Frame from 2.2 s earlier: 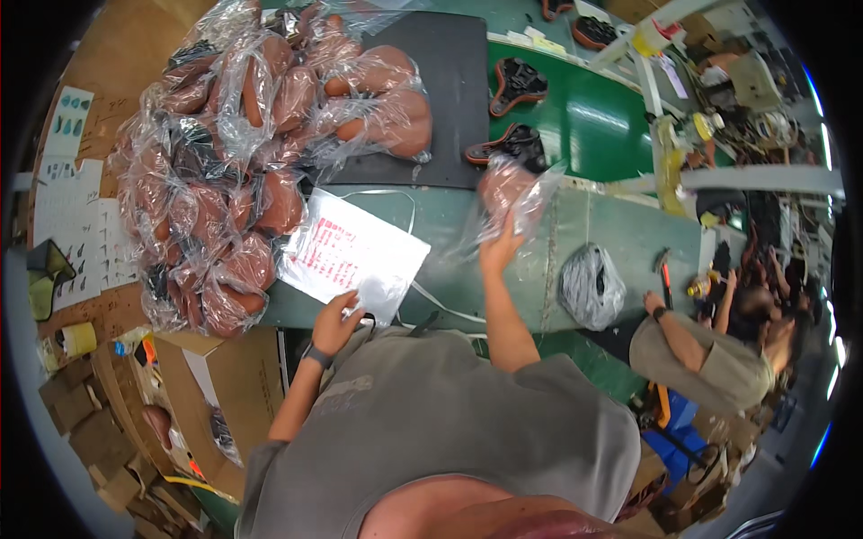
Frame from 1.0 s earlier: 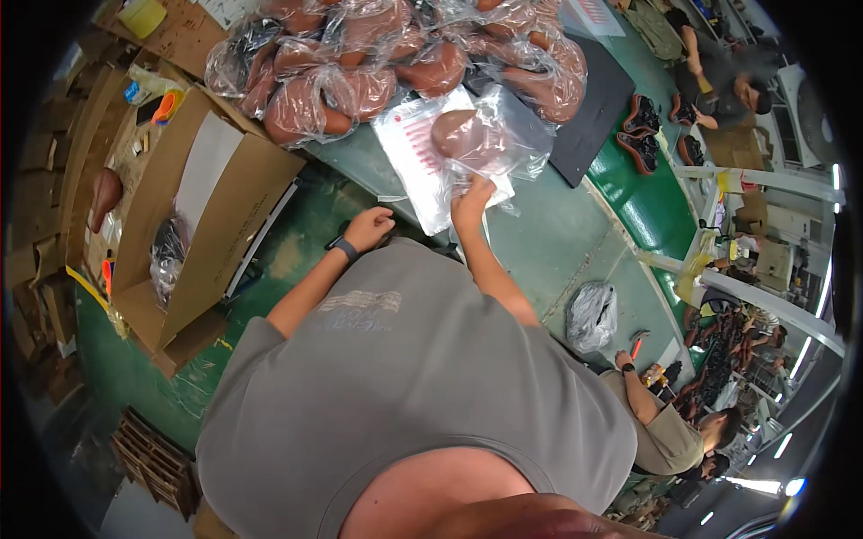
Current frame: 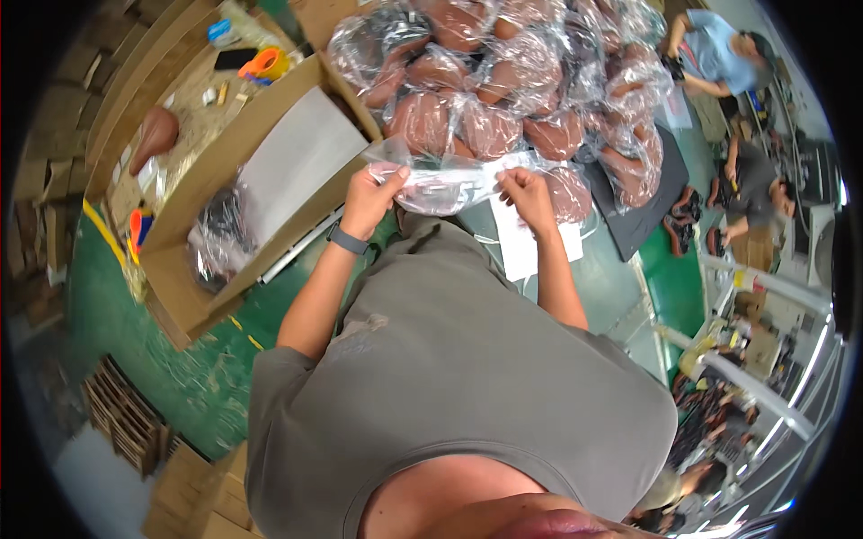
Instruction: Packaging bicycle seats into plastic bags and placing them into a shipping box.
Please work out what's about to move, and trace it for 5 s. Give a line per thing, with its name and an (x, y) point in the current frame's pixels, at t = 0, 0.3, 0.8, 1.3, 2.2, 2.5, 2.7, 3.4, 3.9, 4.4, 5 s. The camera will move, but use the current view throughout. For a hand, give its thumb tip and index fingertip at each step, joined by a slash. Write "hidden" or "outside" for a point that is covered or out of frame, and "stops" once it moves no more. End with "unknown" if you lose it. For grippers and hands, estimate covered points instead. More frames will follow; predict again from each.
clear plastic bag: (442, 182) (496, 137) (640, 137) hidden hidden hidden hidden hidden hidden hidden hidden
bagged brown bicycle seat: hidden hidden hidden hidden (281, 49) (224, 192) (232, 176) (248, 202) stops
bagged brown bicycle seat: (519, 70) (519, 70) (519, 70) (519, 70) (514, 1) outside (563, 2) (305, 166) (282, 159) stops
bagged brown bicycle seat: hidden hidden hidden hidden hidden hidden hidden hidden (396, 12) (264, 44) (281, 146)
left hand: (407, 172)/(408, 178) (443, 140)/(439, 134) (470, 168)/(480, 150) (437, 152)/(438, 134) (340, 78)/(334, 74) (261, 204)/(254, 194) (239, 211)/(221, 198) (245, 218)/(241, 205) (274, 169)/(254, 150) (279, 134)/(292, 128) (245, 199)/(238, 196)
right hand: (504, 174)/(502, 180) (560, 148)/(549, 153) (682, 134)/(686, 137) (622, 79)/(651, 96) (523, 25)/(556, 17) (527, 18)/(540, 27) (541, 24)/(540, 33) (307, 171)/(312, 171) (435, 17)/outside (374, 30)/(359, 4) (312, 104)/(307, 87)

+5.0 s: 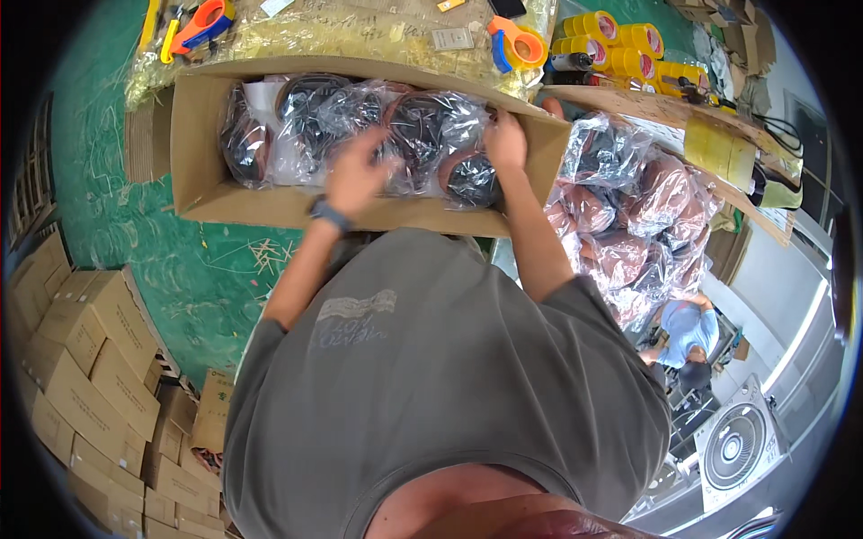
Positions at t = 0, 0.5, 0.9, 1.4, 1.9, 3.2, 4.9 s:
bagged brown bicycle seat: (469, 159) (466, 131) (466, 131) (466, 131) hidden hidden hidden
long cardboard shipping box: (367, 148) (366, 153) (364, 136) (366, 137) (360, 131) (351, 175) (347, 143)
orange and blue tape dispenser: (516, 47) (516, 47) (516, 47) (516, 47) (516, 47) (405, 99) (407, 243)
left hand: (387, 164)/(371, 138) (277, 124)/(231, 113) (276, 191)/(257, 132) (367, 153)/(309, 137) (361, 157)/(308, 133) (343, 203)/(348, 137) (337, 196)/(350, 186)
right hand: (506, 125)/(522, 109) (446, 137)/(502, 135) (462, 190)/(487, 152) (459, 125)/(484, 106) (395, 147)/(412, 107) (412, 83)/(428, 73) (391, 275)/(409, 245)

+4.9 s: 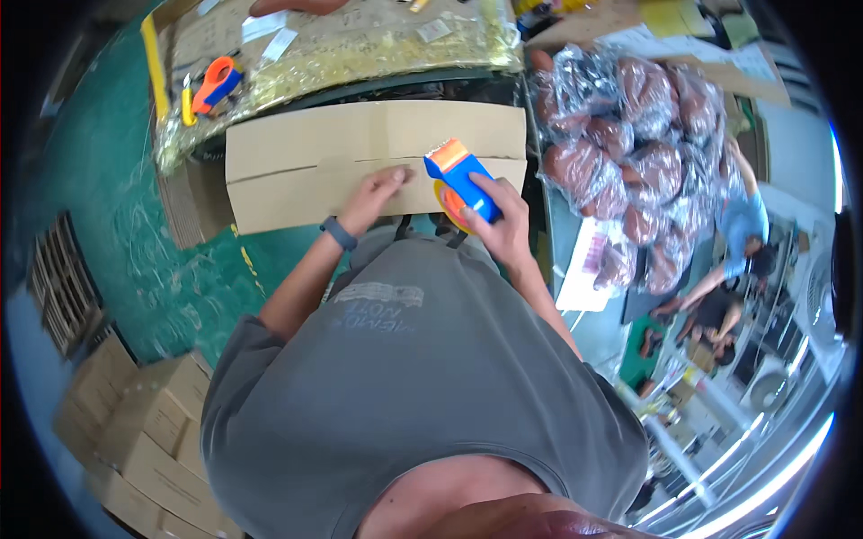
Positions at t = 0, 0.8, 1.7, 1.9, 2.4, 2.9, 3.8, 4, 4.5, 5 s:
long cardboard shipping box: (378, 164) (378, 164) (372, 175) (373, 173) (349, 191) (353, 179) (345, 178) (345, 179) (351, 164) (351, 164)
orange and blue tape dispenser: (461, 185) (281, 181) (498, 159) (509, 158) (487, 172) (491, 175) (479, 34) stops
white sticker label: (279, 44) (279, 44) (279, 44) (279, 44) (279, 44) (279, 44) (277, 42) (290, 46) (432, 214) (498, 227)
left hand: (387, 173)/(395, 165) (212, 189)/(212, 183) (369, 137)/(335, 131) (461, 133)/(432, 114) (454, 143)/(427, 122) (458, 140)/(427, 118) (274, 50)/(262, 47) (289, 61)/(283, 55) (447, 214)/(445, 217) (522, 225)/(513, 222)
right hand: (457, 214)/(464, 183) (288, 188)/(281, 175) (496, 172)/(484, 156) (520, 168)/(511, 155) (503, 184)/(495, 170) (497, 184)/(490, 174) (471, 174)/(479, 151) (464, 204)/(471, 190) (462, 200)/(454, 205) (539, 228)/(529, 227)

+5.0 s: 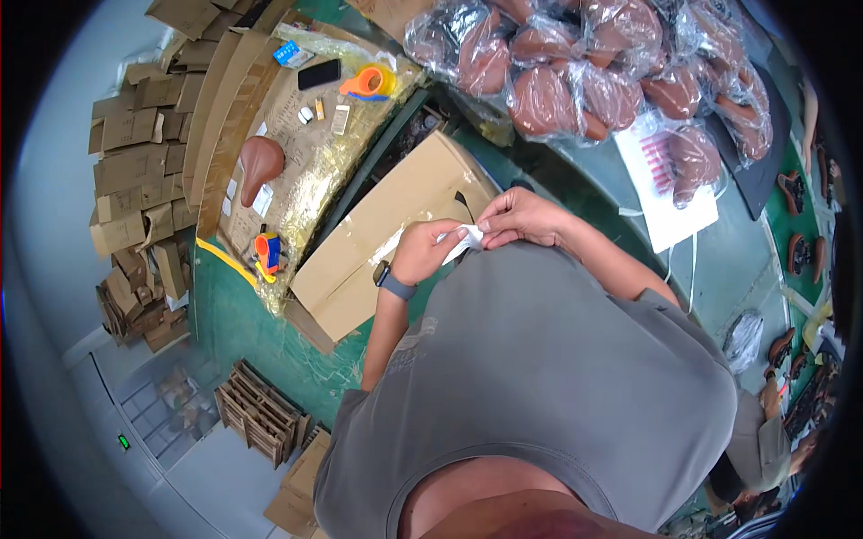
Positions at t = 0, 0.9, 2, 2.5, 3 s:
white sticker label: (464, 241) (447, 190) (394, 206) (381, 249) (446, 156)
yellow label backing paper: hidden hidden (414, 214) (474, 110) hidden
left hand: (464, 232)/(465, 231) (442, 189)/(416, 178) (427, 230)/(435, 231) (400, 272)/(399, 271) (438, 181)/(441, 170)
right hand: (484, 223)/(479, 227) (463, 198)/(468, 199) (434, 235)/(439, 231) (482, 129)/(484, 110) (453, 161)/(454, 173)

